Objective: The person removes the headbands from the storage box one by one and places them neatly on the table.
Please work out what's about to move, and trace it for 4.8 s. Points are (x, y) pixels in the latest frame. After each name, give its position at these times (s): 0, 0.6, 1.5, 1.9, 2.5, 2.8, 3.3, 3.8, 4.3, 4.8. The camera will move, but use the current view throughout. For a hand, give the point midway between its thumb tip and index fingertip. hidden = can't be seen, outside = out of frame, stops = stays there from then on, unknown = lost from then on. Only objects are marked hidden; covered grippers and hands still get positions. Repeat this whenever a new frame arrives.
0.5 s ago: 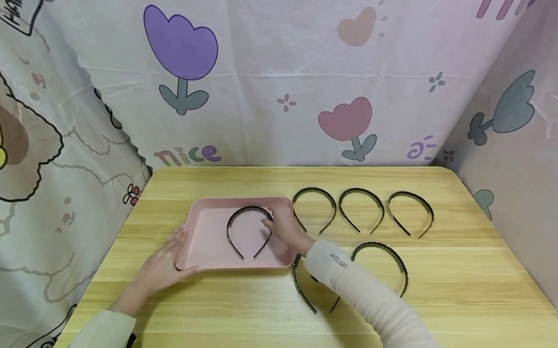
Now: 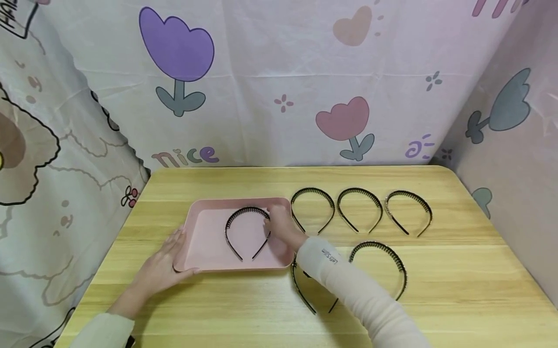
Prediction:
black toothed headband: (248, 228) (247, 229) (250, 226) (255, 223) (266, 223) (271, 224) (284, 228) (296, 231) (313, 233) (323, 235)
right hand: (259, 217) (261, 222) (264, 219) (266, 213) (279, 213) (285, 214) (297, 217) (309, 221) (325, 222) (337, 224)

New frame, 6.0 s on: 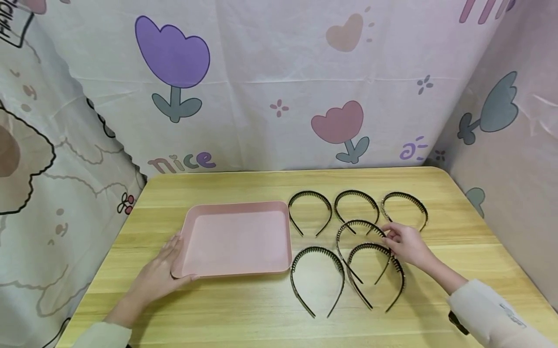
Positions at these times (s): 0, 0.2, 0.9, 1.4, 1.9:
black toothed headband: (364, 247) (374, 251) (404, 263) (421, 270) (435, 270)
right hand: (378, 237) (388, 241) (420, 256) (442, 264) (456, 266)

